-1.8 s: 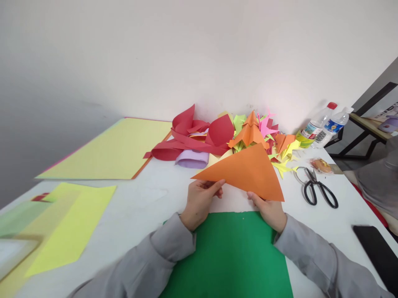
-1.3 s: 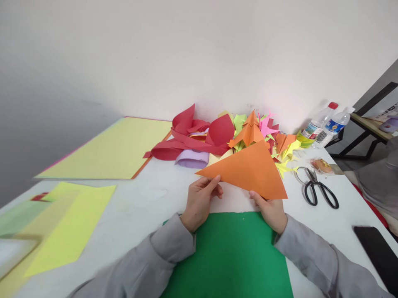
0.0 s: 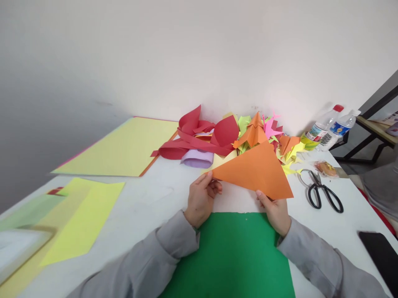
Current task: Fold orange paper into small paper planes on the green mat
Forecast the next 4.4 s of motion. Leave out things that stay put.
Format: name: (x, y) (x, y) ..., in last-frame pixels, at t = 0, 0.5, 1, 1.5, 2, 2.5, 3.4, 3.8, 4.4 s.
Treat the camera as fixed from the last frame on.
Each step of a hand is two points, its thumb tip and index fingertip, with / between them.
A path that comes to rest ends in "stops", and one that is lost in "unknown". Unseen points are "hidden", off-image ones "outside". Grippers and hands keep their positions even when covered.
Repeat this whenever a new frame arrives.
orange folded paper sheet: (257, 171) (258, 171) (258, 173) (252, 186) (248, 190) (251, 186) (248, 200) (252, 194) (249, 200)
left hand: (215, 172)/(216, 176) (216, 173)/(216, 177) (216, 171)/(214, 176) (213, 171)/(211, 176) (211, 170)/(208, 178) (217, 172)/(211, 176) (229, 189)/(229, 180) (245, 210)/(243, 207) (246, 211)/(241, 208)
right hand: (258, 191)/(262, 203) (259, 190)/(263, 202) (258, 193)/(260, 200) (256, 203)/(252, 207) (256, 206)/(253, 211) (257, 202)/(256, 207) (254, 208)/(249, 208) (250, 210)/(245, 213) (248, 208)/(238, 213)

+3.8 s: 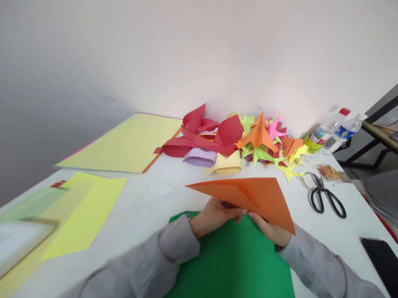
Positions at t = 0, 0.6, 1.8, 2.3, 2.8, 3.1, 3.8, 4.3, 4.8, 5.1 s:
orange folded paper sheet: (255, 196) (252, 202) (238, 180) (239, 186) (242, 187) (249, 178) (260, 179) (247, 194) (246, 208) (246, 211)
left hand: (248, 212)/(245, 209) (249, 213)/(244, 209) (240, 195)/(234, 194) (241, 203)/(234, 210) (244, 208)/(239, 203) (241, 195)/(233, 193) (227, 176)/(216, 180) (221, 170)/(218, 175) (220, 170)/(217, 174) (218, 170)/(214, 175)
right hand: (253, 212)/(247, 214) (251, 210)/(241, 215) (254, 200)/(260, 212) (249, 211)/(256, 211) (250, 206)/(254, 217) (254, 201)/(258, 213) (256, 202)/(255, 200) (252, 220)/(247, 223) (250, 224)/(248, 233) (249, 226)/(247, 234)

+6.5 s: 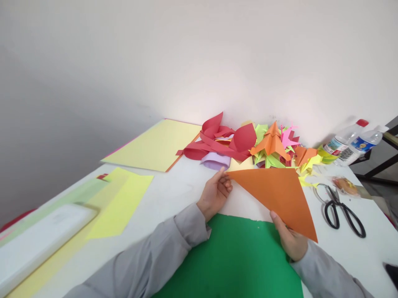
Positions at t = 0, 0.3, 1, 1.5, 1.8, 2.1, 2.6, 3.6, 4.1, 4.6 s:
orange folded paper sheet: (280, 194) (278, 188) (258, 195) (261, 191) (267, 187) (275, 184) (280, 188) (270, 200) (256, 185) (255, 182)
left hand: (226, 169)/(225, 175) (244, 187)/(242, 182) (259, 215)/(252, 226) (257, 209)/(243, 221) (254, 203)/(243, 210) (247, 190)/(242, 194) (235, 177)/(230, 181) (253, 211)/(252, 211) (259, 209)/(254, 216) (256, 202)/(250, 213)

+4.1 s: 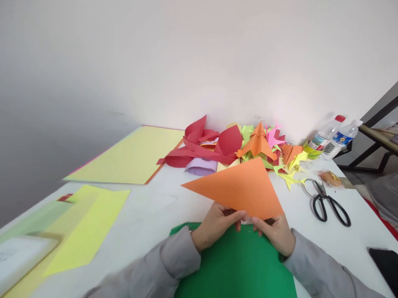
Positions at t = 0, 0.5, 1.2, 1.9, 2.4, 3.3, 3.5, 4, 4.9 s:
orange folded paper sheet: (244, 188) (242, 185) (247, 229) (253, 202) (257, 198) (265, 199) (262, 216) (275, 217) (269, 202)
left hand: (247, 213)/(244, 221) (244, 207)/(240, 218) (232, 219)/(238, 216) (240, 206)/(243, 192) (243, 218)/(241, 185) (244, 215)/(241, 197) (245, 220)/(246, 205) (244, 218)/(249, 213) (245, 211)/(242, 209)
right hand: (252, 219)/(250, 223) (253, 217)/(251, 229) (262, 213)/(270, 187) (260, 219)/(259, 214) (266, 207)/(268, 205) (259, 217)/(264, 203) (261, 219)/(267, 211) (261, 217)/(267, 212) (259, 211)/(262, 204)

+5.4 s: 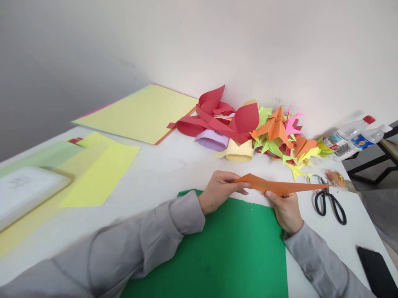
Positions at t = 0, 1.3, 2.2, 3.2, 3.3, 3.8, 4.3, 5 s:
orange folded paper sheet: (277, 187) (278, 182) (274, 183) (263, 177) (263, 177) (263, 177) (263, 177) (257, 178)
left hand: (254, 186)/(249, 186) (249, 178)/(250, 186) (254, 188)/(253, 195) (254, 187)/(250, 192) (253, 187)/(249, 192) (255, 187)/(250, 193) (253, 187)/(249, 192) (262, 195)/(253, 205)
right hand: (266, 192)/(269, 186) (267, 191)/(269, 189) (264, 193)/(265, 195) (267, 190)/(263, 195) (268, 189)/(263, 195) (268, 188)/(264, 195) (268, 188)/(266, 195) (266, 191)/(262, 199)

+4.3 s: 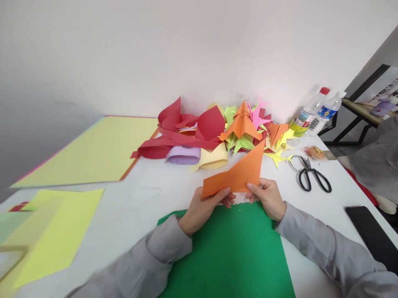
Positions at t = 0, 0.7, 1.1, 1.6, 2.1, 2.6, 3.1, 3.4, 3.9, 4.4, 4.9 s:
orange folded paper sheet: (240, 175) (233, 179) (233, 179) (231, 175) (233, 176) (234, 178) (239, 185) (237, 184) (229, 179) (228, 178) (235, 181)
left hand: (231, 188)/(232, 194) (242, 193)/(237, 206) (240, 191)/(238, 203) (232, 187)/(229, 200) (235, 191)/(232, 203) (237, 192)/(234, 202) (239, 194)/(234, 209) (237, 194)/(234, 208) (235, 189)/(232, 199) (234, 189)/(231, 197) (241, 196)/(237, 207)
right hand: (246, 184)/(249, 191) (243, 188)/(245, 197) (242, 189)/(244, 197) (256, 184)/(241, 200) (255, 187)/(242, 206) (251, 193)/(243, 205) (239, 202)/(240, 204) (238, 201)/(240, 201) (241, 193)/(242, 200) (242, 191)/(246, 200) (239, 201)/(241, 206)

